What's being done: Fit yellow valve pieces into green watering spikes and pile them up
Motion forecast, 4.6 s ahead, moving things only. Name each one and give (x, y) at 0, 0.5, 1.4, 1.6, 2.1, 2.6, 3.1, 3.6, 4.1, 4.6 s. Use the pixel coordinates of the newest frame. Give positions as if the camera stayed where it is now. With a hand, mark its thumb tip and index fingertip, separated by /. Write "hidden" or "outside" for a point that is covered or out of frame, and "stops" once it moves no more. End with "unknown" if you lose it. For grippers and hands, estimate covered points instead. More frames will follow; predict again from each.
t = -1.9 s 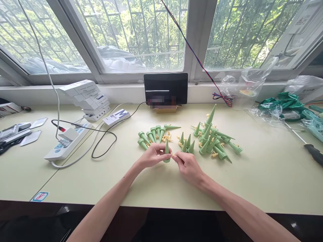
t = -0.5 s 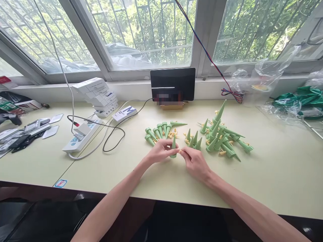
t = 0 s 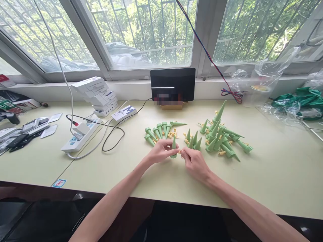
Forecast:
green watering spike: (174, 147) (173, 147) (173, 147) (173, 148) (175, 151) (171, 146) (175, 146) (173, 147) (174, 145) (199, 119)
left hand: (180, 150)/(180, 152) (180, 150)/(179, 152) (181, 151)/(179, 152) (179, 148)/(179, 148) (175, 147)/(177, 149) (174, 143)/(173, 144) (176, 145)/(177, 147) (175, 144)/(175, 145) (176, 141)/(171, 146) (206, 117)/(199, 119)
right hand: (182, 151)/(185, 160) (181, 151)/(184, 160) (181, 150)/(183, 159) (182, 150)/(183, 159) (184, 146)/(183, 155) (176, 153)/(176, 153) (176, 155)/(175, 153) (174, 156)/(175, 153) (172, 157)/(175, 153) (175, 154)/(175, 153)

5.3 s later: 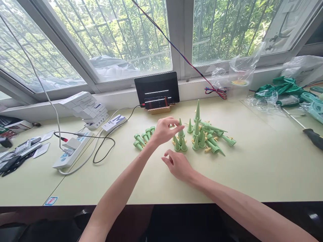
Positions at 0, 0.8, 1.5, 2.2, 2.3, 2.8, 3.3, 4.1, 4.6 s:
left hand: (185, 126)/(181, 130) (184, 126)/(180, 131) (184, 127)/(180, 131) (183, 127)/(179, 131) (182, 126)/(179, 130) (183, 127)/(179, 130) (172, 124)/(172, 126) (159, 144)/(159, 151) (157, 143)/(156, 144)
right hand: (164, 158)/(164, 159) (164, 158)/(164, 159) (164, 158)/(165, 160) (164, 158)/(165, 159) (164, 158)/(165, 159) (164, 158)/(165, 159) (164, 159)/(164, 159) (165, 161)/(166, 165) (165, 161)/(168, 167)

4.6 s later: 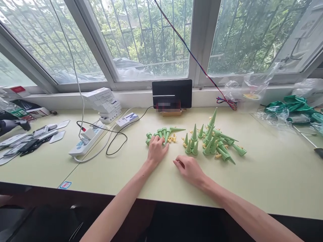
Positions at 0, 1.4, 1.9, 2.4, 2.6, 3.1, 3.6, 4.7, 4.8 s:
green watering spike: (167, 136) (173, 152) (178, 157) (178, 153) (177, 153) (175, 151) (166, 147) (162, 146) (162, 147)
left hand: (167, 143)/(166, 144) (167, 165)/(167, 167) (173, 169)/(170, 172) (176, 157)/(176, 155) (176, 158)/(177, 153) (176, 156)/(177, 146) (169, 145)/(169, 139) (164, 141)/(165, 136) (164, 140)/(164, 135)
right hand: (176, 160)/(177, 167) (177, 156)/(178, 146) (175, 158)/(177, 150) (177, 155)/(177, 149) (177, 155)/(175, 148) (176, 156)/(175, 144) (175, 158)/(173, 150) (172, 164)/(171, 165) (170, 161)/(170, 163)

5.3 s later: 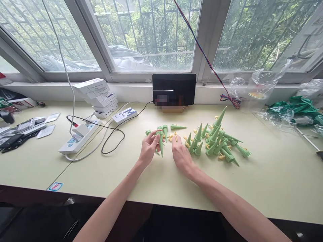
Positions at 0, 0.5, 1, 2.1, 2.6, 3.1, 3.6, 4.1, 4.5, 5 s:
green watering spike: (160, 143) (161, 143) (160, 143) (160, 143) (158, 142) (166, 151) (168, 152) (169, 154) stops
small yellow valve piece: hidden hidden hidden hidden (164, 144) (174, 161) (178, 161) (176, 157) stops
left hand: (161, 135)/(162, 131) (161, 135)/(162, 132) (160, 136)/(161, 133) (160, 136)/(161, 134) (157, 134)/(157, 133) (168, 143)/(168, 142) (169, 144)/(170, 143) (171, 146)/(172, 145) stops
right hand: (180, 148)/(173, 140) (177, 147)/(170, 138) (172, 142)/(169, 142) (164, 137)/(163, 136) (170, 147)/(164, 148) (176, 156)/(174, 160) (176, 153)/(175, 157) (174, 154)/(174, 155) stops

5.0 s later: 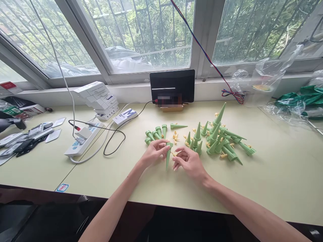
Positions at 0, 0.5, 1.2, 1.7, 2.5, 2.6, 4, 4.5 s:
left hand: (170, 147)/(171, 144) (171, 149)/(172, 147) (173, 151)/(175, 149) (171, 150)/(174, 146) (170, 152)/(172, 147) (171, 152)/(172, 148) (171, 153)/(172, 149) (172, 152)/(172, 151)
right hand: (173, 157)/(175, 153) (174, 156)/(176, 154) (174, 156)/(174, 155) (175, 156)/(173, 152) (176, 154)/(178, 157) (176, 154)/(177, 158) (178, 154)/(179, 163) (177, 154)/(177, 159)

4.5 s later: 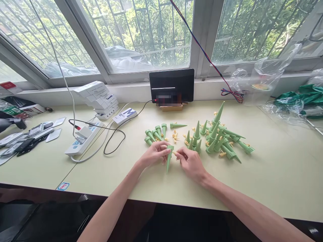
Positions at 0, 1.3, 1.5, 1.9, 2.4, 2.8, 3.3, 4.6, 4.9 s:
right hand: (177, 153)/(176, 158) (176, 152)/(176, 157) (177, 152)/(176, 158) (177, 151)/(179, 160) (176, 152)/(180, 160) (178, 153)/(181, 161) (176, 152)/(181, 162) stops

